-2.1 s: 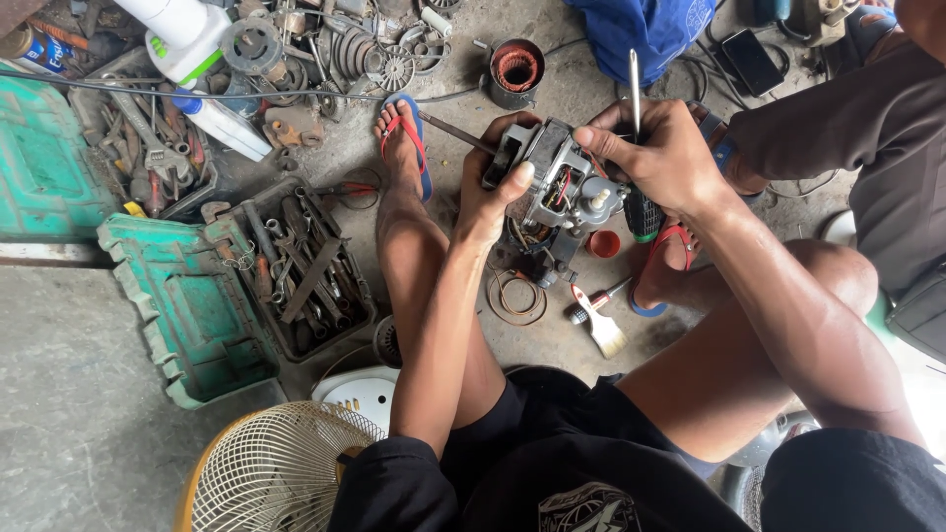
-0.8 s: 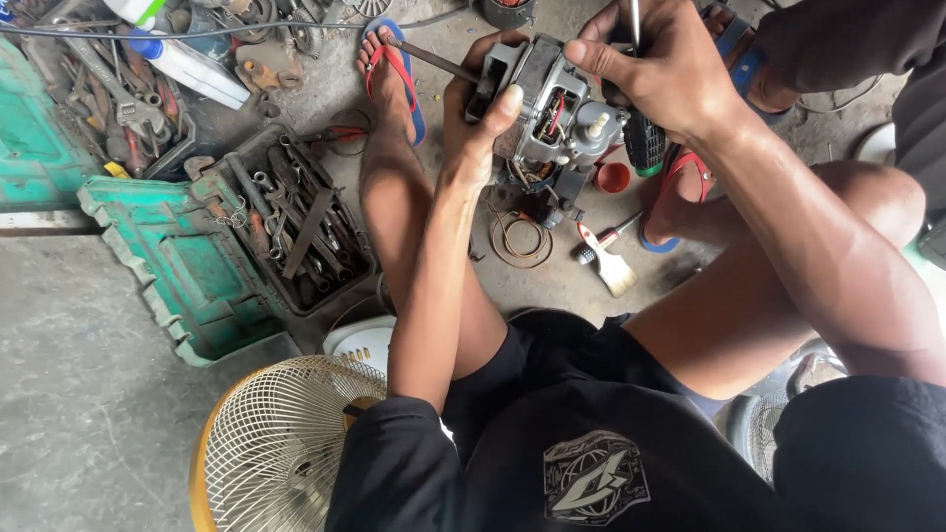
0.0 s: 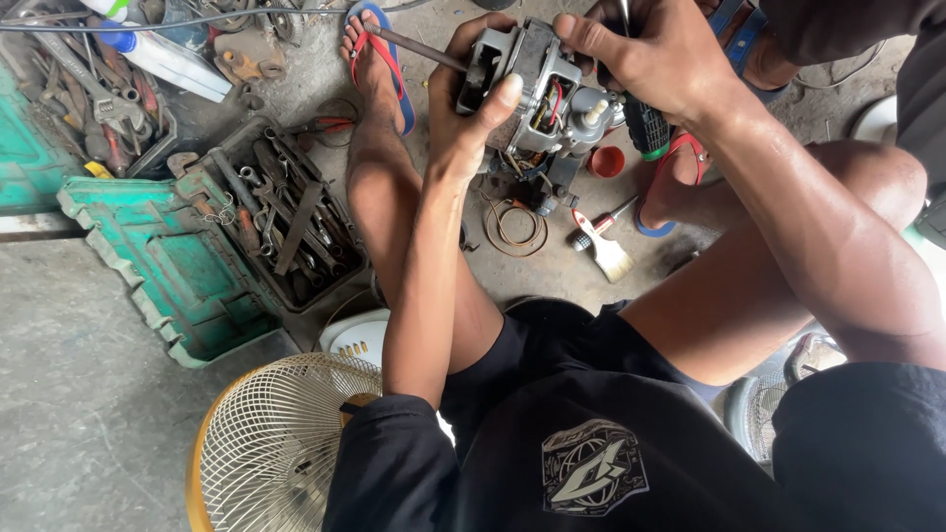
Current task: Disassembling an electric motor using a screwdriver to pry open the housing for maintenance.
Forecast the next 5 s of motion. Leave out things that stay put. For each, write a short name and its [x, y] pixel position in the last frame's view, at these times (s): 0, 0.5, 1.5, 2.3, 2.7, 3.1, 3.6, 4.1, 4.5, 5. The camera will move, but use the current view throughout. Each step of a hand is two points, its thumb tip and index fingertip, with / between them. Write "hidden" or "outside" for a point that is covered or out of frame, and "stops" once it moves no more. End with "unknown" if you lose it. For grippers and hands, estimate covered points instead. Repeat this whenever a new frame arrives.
green-handled screwdriver: [637, 81] [653, 69] [652, 70] [649, 74] [647, 75] [645, 79] [651, 76] [660, 74] [668, 74] [673, 81]
left hand: [515, 94]/[508, 23] [514, 91]/[510, 21] [513, 91]/[511, 24] [514, 90]/[510, 24] [515, 88]/[511, 24] [511, 93]/[510, 24] [513, 91]/[511, 25] [507, 89]/[503, 23] [509, 87]/[504, 24] [487, 85]/[488, 19]
right hand: [563, 28]/[579, 58] [569, 26]/[579, 58] [565, 33]/[576, 55] [567, 42]/[575, 42] [568, 38]/[575, 43] [568, 34]/[577, 45] [568, 46]/[579, 42] [575, 43]/[584, 42] [577, 54]/[586, 49] [583, 43]/[595, 35]

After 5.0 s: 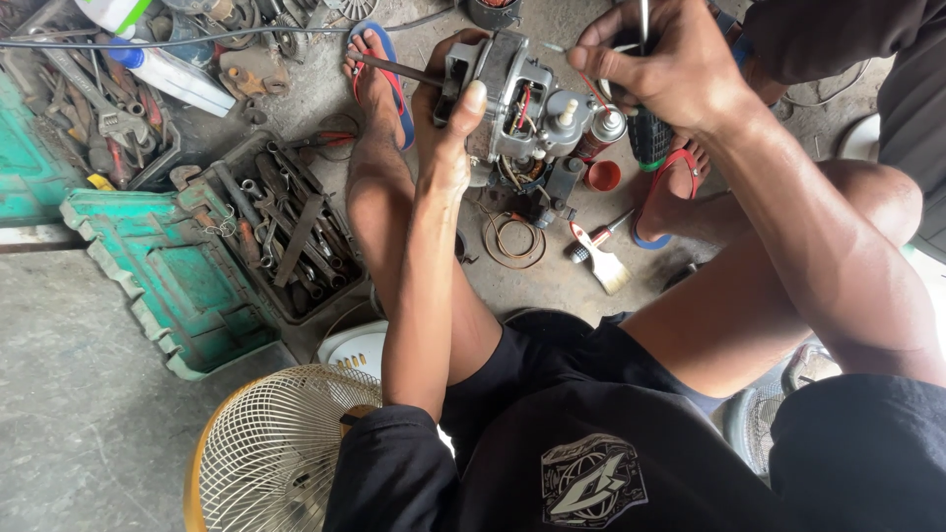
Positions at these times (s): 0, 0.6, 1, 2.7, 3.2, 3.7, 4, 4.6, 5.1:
grey electric fan motor with shaft: [510, 100] [481, 81] [494, 91] [512, 106] [512, 107] [513, 109] [503, 82] stops
green-handled screwdriver: [646, 89] [666, 167] [629, 210] [605, 230] [605, 230] [568, 216] [540, 252] [489, 37] [481, 25]
small red plastic cap: [603, 176] [603, 176] [603, 176] [552, 229] [577, 222] [549, 227] stops
left hand: [481, 100]/[482, 40] [397, 72]/[404, 32] [404, 79]/[385, 29] [446, 87]/[457, 57] unknown
right hand: [572, 60]/[583, 53] [636, 180]/[661, 173] [620, 180]/[624, 187] [578, 239]/[584, 236] [581, 232]/[590, 218] [577, 231]/[585, 228] [592, 275]/[552, 244] [599, 170]/[556, 75] [584, 134]/[543, 81]

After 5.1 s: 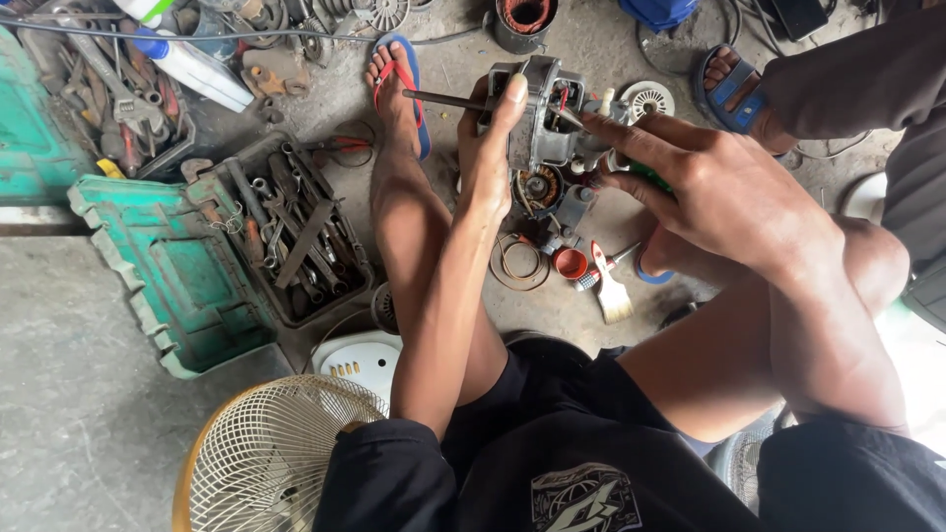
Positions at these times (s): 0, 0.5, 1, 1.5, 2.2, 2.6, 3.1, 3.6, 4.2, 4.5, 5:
green-handled screwdriver: [628, 160] [630, 161] [637, 161] [652, 164] [639, 154] [647, 137] [648, 139] [650, 144] [668, 147] [670, 162] [675, 153]
left hand: [517, 97]/[514, 81] [517, 101]/[509, 83] [514, 107]/[493, 87] [524, 110]/[504, 80] [521, 105]/[503, 75] [522, 104]/[497, 73] [523, 102]/[511, 79] [525, 101]/[513, 78] [545, 109]/[523, 77] [528, 102]/[517, 83] [539, 108]/[523, 83]
right hand: [623, 185]/[588, 129] [611, 188]/[587, 117] [655, 200]/[656, 131] [656, 198]/[645, 138] [671, 185]/[646, 127] [678, 140]/[698, 98] [684, 168]/[677, 115] [646, 157]/[693, 109] [678, 142]/[694, 94] [664, 168]/[663, 127] [662, 139]/[678, 97]

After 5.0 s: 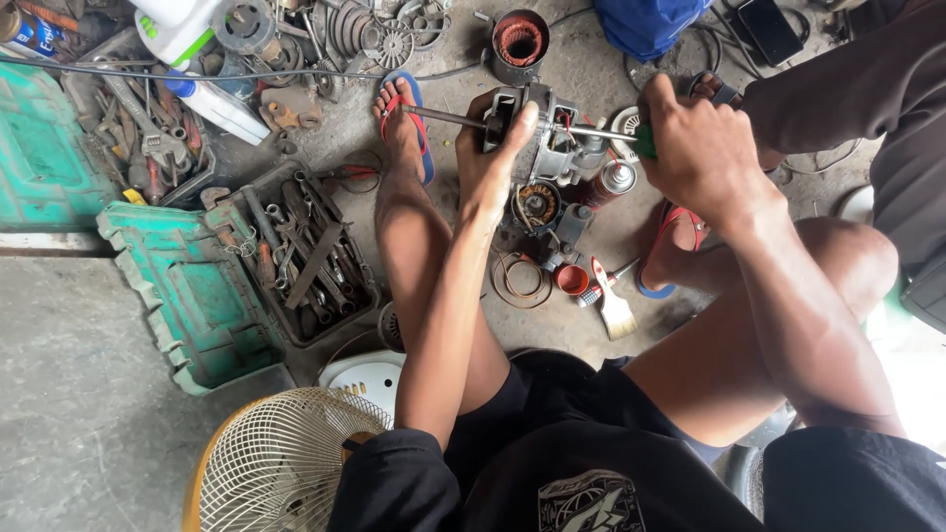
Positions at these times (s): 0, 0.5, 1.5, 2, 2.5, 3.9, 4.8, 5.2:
green-handled screwdriver: [636, 139] [625, 146] [639, 140] [631, 136] [627, 138] [596, 127] [613, 118] [612, 119]
left hand: [531, 119]/[517, 98] [525, 114]/[515, 99] [535, 118]/[522, 98] [531, 116]/[514, 96] [527, 110]/[517, 100] [552, 123]/[537, 104] stops
right hand: [651, 146]/[662, 106] [628, 173]/[638, 132] [657, 144]/[661, 106] [658, 160]/[647, 109] [613, 166]/[627, 120] [588, 141]/[597, 129] [583, 146]/[592, 129] [582, 149]/[592, 126]

